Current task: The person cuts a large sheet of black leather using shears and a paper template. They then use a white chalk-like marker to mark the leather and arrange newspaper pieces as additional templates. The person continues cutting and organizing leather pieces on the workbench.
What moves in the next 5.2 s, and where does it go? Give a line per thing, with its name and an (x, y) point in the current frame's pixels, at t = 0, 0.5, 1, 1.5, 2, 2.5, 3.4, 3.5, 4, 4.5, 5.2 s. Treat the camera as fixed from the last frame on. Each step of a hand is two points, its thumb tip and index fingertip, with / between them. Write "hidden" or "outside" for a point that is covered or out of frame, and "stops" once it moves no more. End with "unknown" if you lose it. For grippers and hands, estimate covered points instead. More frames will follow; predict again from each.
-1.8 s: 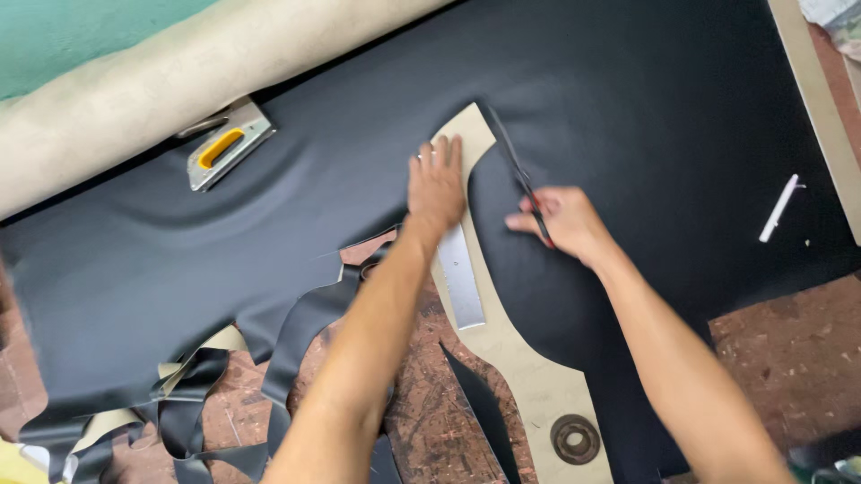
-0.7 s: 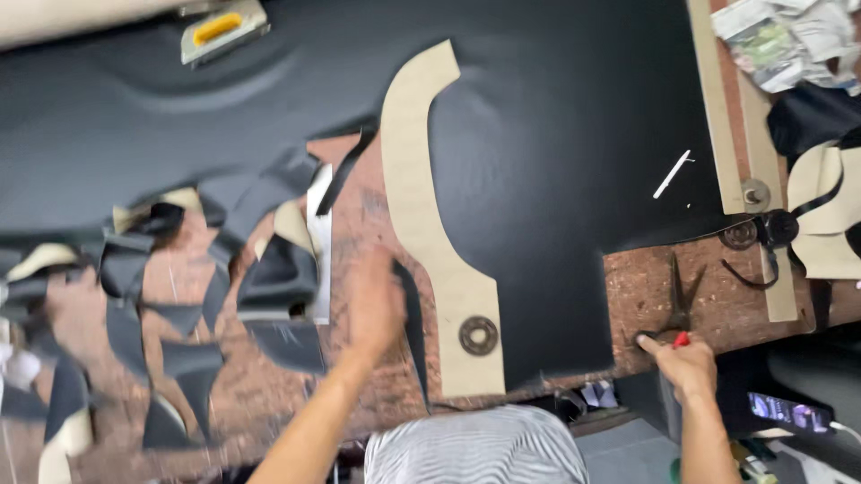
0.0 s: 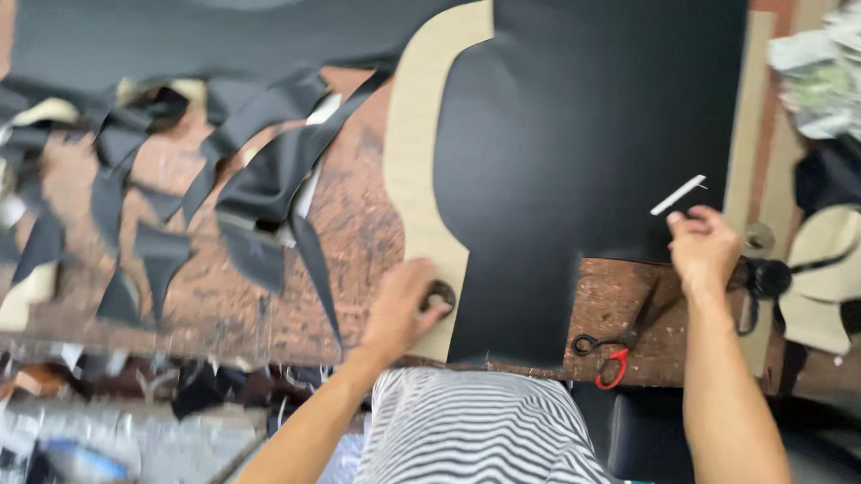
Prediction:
white marker: (677, 195) (691, 197) (579, 253) (526, 291) (467, 321) (461, 343) (465, 327) (460, 322) (464, 280) (460, 275) (514, 262)
round metal bearing weight: (436, 297) (385, 274) (331, 249) stops
curved beige-backed leather piece: (413, 188) (413, 188) (410, 192) (413, 207) (407, 201) (398, 209) (398, 206) (399, 205) (391, 196) (399, 194) (406, 189)
left hand: (440, 308)/(430, 269) (378, 282)/(372, 256) (456, 330)/(435, 310) (434, 328)/(426, 328) (353, 299)/(343, 290) (407, 351)/(402, 298) (406, 352)/(401, 291) (405, 352)/(399, 291) (403, 352)/(397, 288) (408, 350)/(402, 283) (445, 255)/(413, 217)
right hand: (672, 217)/(690, 212) (683, 207)/(691, 181) (568, 271)/(565, 251) (499, 307)/(496, 302) (441, 340)/(435, 328) (421, 356)/(417, 349) (429, 343)/(425, 338) (424, 338)/(421, 332) (430, 303)/(428, 293) (437, 292)/(432, 285) (499, 273)/(491, 267)

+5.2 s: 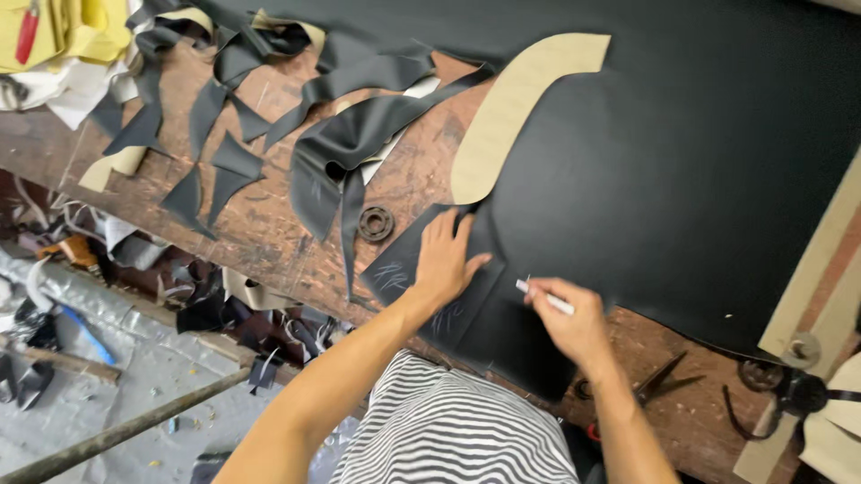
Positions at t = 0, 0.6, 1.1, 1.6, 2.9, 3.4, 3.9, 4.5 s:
white marker: (545, 297) (589, 360) (553, 357) (499, 339) hidden hidden hidden (481, 285)
curved beige-backed leather piece: (474, 186) (489, 173) (475, 161) (440, 127) outside hidden hidden hidden
left hand: (488, 259)/(470, 214) (489, 249)/(497, 194) (470, 227)/(476, 188) (431, 161)/(428, 145) outside unknown
right hand: (535, 291)/(530, 283) (586, 355)/(580, 341) (542, 352)/(536, 341) (476, 329)/(478, 316) unknown

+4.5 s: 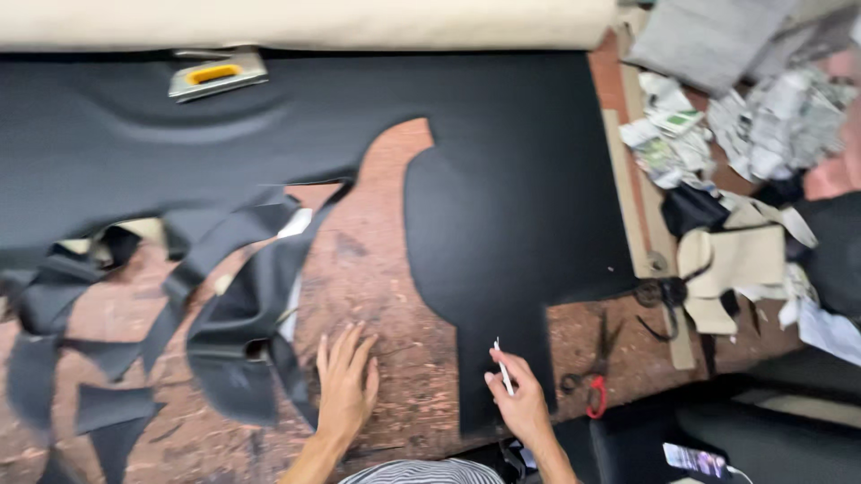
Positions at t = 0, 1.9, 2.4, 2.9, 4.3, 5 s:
white marker: (503, 368) (632, 206) stops
newspaper template with green picture: hidden (708, 105) (719, 93) (786, 114) (759, 197) (759, 197)
right hand: (489, 376)/(491, 352) (679, 149)/(683, 139) (718, 84)/(747, 63) (814, 121)/(832, 107) (705, 156)/(716, 140) (738, 137)/(741, 125)

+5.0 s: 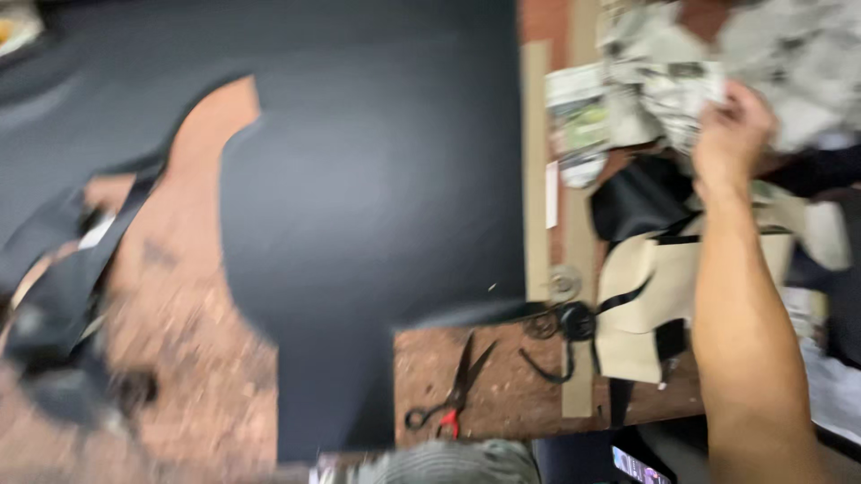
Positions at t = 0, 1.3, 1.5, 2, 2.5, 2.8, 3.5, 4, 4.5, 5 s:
long curved newspaper template: (679, 91) outside (689, 100) (456, 306) (441, 345) (425, 359) (312, 394) (235, 434) (218, 402) (184, 327)
newspaper template with blue lettered print: hidden (563, 143) (527, 127) stops
right hand: (705, 104)/(716, 80) outside (751, 70)/(744, 66) (470, 275)/(463, 269) (446, 324)/(442, 317) (428, 343)/(424, 335) (302, 379)/(308, 374) (247, 416)/(247, 389) (256, 334)/(254, 315) (155, 262)/(135, 245)

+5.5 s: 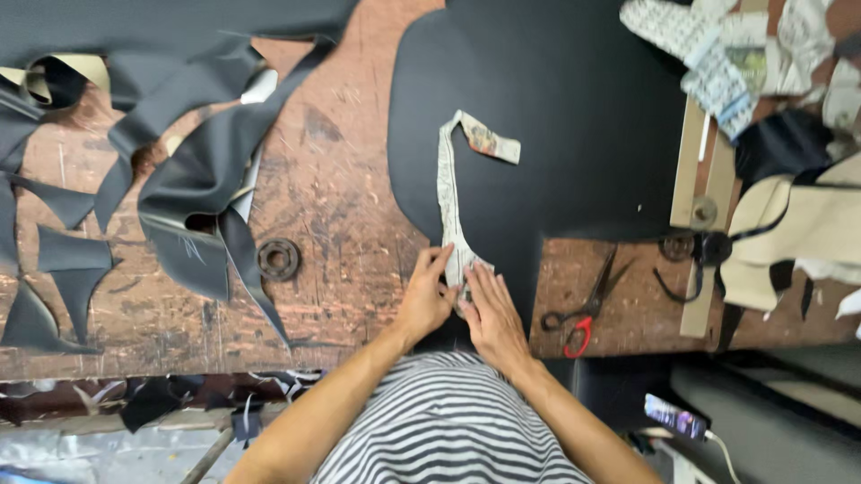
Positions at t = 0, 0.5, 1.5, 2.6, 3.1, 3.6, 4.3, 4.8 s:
long curved newspaper template: (451, 202) (460, 232) (458, 229) (456, 227) (459, 225) (510, 244) (490, 152) (464, 173)
left hand: (451, 287)/(452, 245) (457, 296)/(464, 264) (449, 210)/(462, 150) (445, 213)/(454, 145) (448, 210)/(455, 148) (527, 257)/(534, 192) (467, 69)/(472, 56) (448, 135)/(434, 93)
right hand: (460, 302)/(465, 267) (468, 334)/(470, 296) (468, 332)/(470, 295) (476, 327)/(473, 290) (493, 316)/(485, 290) (594, 248)/(574, 253) (478, 239)/(474, 212) (468, 251)/(464, 241)

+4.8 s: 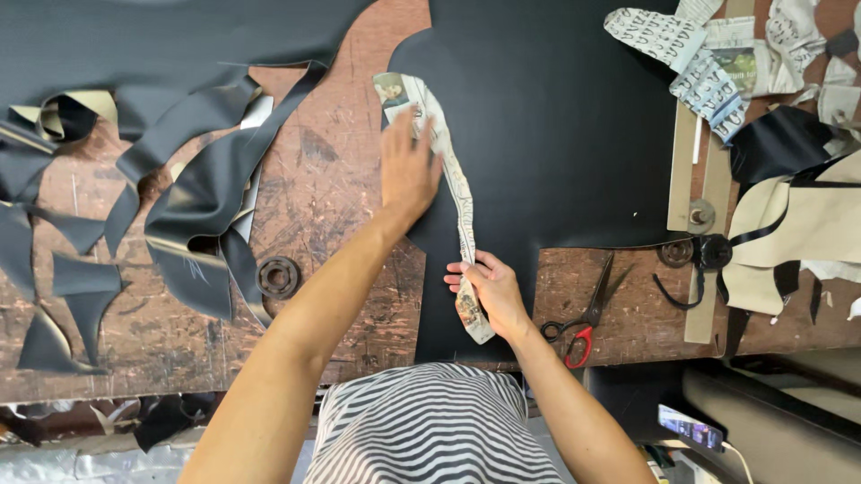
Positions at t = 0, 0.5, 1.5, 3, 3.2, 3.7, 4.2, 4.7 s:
long curved newspaper template: (456, 188) (461, 191) (538, 148) (622, 100) stops
newspaper template with green picture: hidden hidden outside (748, 103) (694, 146) stops
wide crumpled newspaper template: (791, 43) (791, 43) (791, 43) (791, 43) (791, 43) (695, 56) (647, 43) (647, 43)
small newspaper template with thin tail: hidden hidden hidden hidden hidden outside (818, 38) outside
left hand: (440, 152)/(424, 113) (469, 177)/(460, 123) (579, 183)/(580, 148) (541, 209)/(530, 177) stops
right hand: (464, 264)/(461, 254) (461, 279)/(458, 279) (591, 173)/(582, 168) (796, 59)/(794, 58) (797, 66)/(831, 46) (745, 76)/(740, 58) (813, 79)/(842, 56) outside

